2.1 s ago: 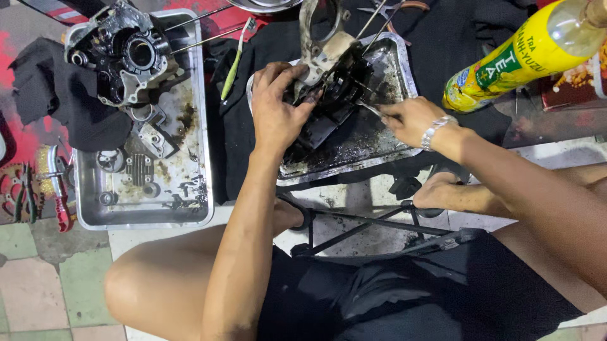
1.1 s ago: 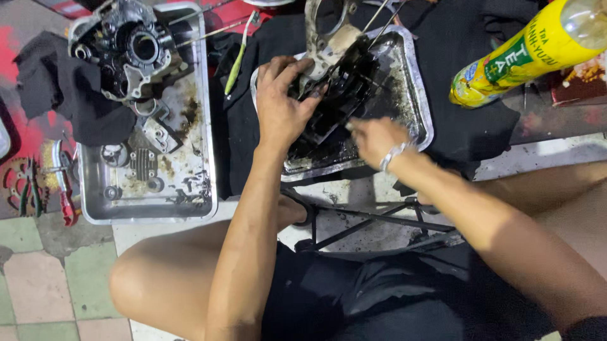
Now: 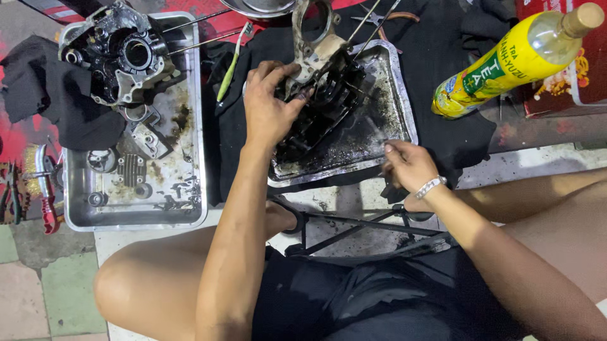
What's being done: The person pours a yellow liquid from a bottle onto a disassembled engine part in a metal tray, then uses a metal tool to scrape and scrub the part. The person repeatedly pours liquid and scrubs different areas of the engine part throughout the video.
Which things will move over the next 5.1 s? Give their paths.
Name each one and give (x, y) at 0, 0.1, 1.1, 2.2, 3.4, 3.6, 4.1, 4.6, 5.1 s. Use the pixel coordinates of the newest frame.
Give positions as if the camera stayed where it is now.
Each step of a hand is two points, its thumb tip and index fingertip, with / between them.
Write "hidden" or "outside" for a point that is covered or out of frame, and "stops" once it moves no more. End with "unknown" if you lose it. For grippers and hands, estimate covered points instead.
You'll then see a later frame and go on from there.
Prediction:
greasy black engine crankcase half: (321, 85) (317, 86) (300, 97) (306, 79) (313, 79) stops
yellow-labelled plastic tea bottle: (507, 64) (507, 64) (500, 54) (388, 211) (385, 175) (384, 173) (386, 174) (391, 173) (382, 174)
thin metal scraping tool: (391, 148) (392, 134) (385, 144) stops
left hand: (308, 95)/(295, 69) (305, 89)/(290, 62) (285, 85)/(260, 70) (304, 93)/(278, 64) stops
right hand: (387, 148)/(385, 144) (391, 147)/(398, 138) (465, 79)/(518, 47) (354, 190)/(362, 197) (367, 148)/(366, 159) (368, 145)/(368, 154) (369, 146)/(367, 155) (373, 147)/(371, 156) (365, 149)/(363, 153)

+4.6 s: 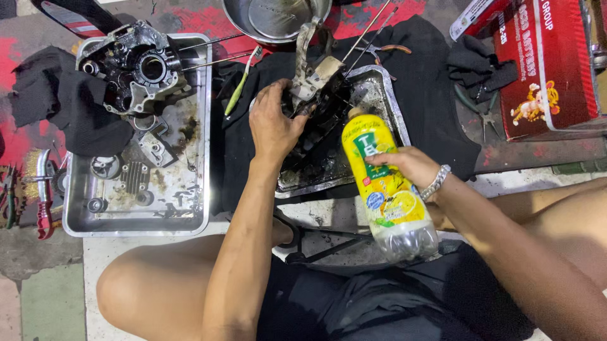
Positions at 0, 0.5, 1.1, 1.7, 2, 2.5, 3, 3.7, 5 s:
greasy black engine crankcase half: (318, 97) (317, 97) (311, 105) (311, 109) (314, 110) (315, 106) (315, 105) (316, 106) (333, 119)
yellow-labelled plastic tea bottle: (387, 185) (380, 185) (370, 224) (384, 218) (375, 220) (374, 223) (371, 221) (382, 198) (483, 96)
left hand: (308, 108)/(286, 82) (310, 109)/(288, 83) (290, 116)/(280, 91) (296, 122)/(284, 93) (299, 129)/(288, 91) (299, 129)/(286, 90) (300, 129)/(288, 91) (302, 128)/(287, 88) (292, 137)/(297, 128)
right hand: (370, 162)/(366, 171) (362, 163)/(359, 168) (343, 210)/(345, 207) (359, 199)/(364, 204) (348, 200)/(351, 204) (343, 204)/(346, 209) (342, 203)/(348, 206) (358, 178)/(361, 184) (398, 168)/(406, 143)

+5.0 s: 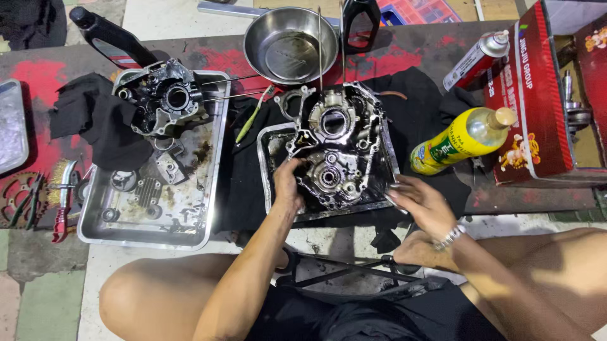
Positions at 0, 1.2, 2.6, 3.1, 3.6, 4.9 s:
greasy black engine crankcase half: (337, 147) (347, 147) (345, 138) (335, 134) (325, 145) (341, 151)
left hand: (299, 160)/(304, 153) (316, 176)/(321, 173) (317, 171)/(320, 156) (286, 143)/(278, 100) (290, 164)/(289, 106) (302, 175)/(319, 129)
right hand: (395, 195)/(404, 174) (379, 174)/(393, 135) (383, 165)/(391, 115) (380, 161)/(383, 112) (364, 165)/(349, 121) (381, 163)/(377, 125)

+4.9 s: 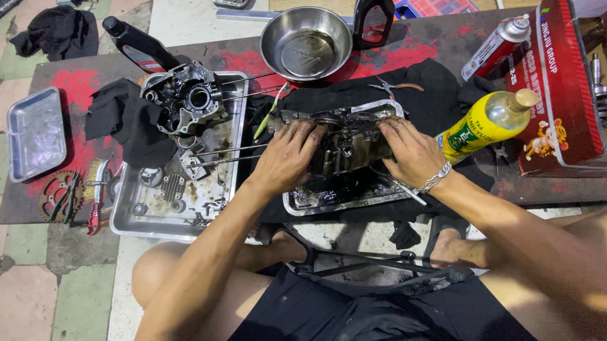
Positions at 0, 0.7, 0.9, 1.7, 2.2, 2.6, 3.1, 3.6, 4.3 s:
greasy black engine crankcase half: (345, 148) (345, 150) (343, 153) (298, 128) (294, 123) (298, 126) (330, 153) (328, 156) (320, 157)
thin metal scraping tool: (406, 189) (406, 189) (406, 189) (406, 189) (409, 158) (409, 159) (412, 163) (411, 160) (358, 166)
left hand: (307, 172)/(322, 125) (306, 174)/(322, 131) (306, 175)/(320, 130) (268, 156)/(269, 107) (263, 152)/(262, 104) (268, 153)/(267, 107) (313, 172)/(325, 151) (310, 197)/(322, 183) (365, 202)/(357, 199)
right hand: (387, 160)/(382, 121) (385, 164)/(379, 127) (383, 166)/(376, 128) (411, 178)/(421, 166) (411, 179)/(424, 166) (412, 178)/(421, 168) (413, 181)/(421, 171) (412, 182)/(418, 171) (357, 185)/(353, 183)

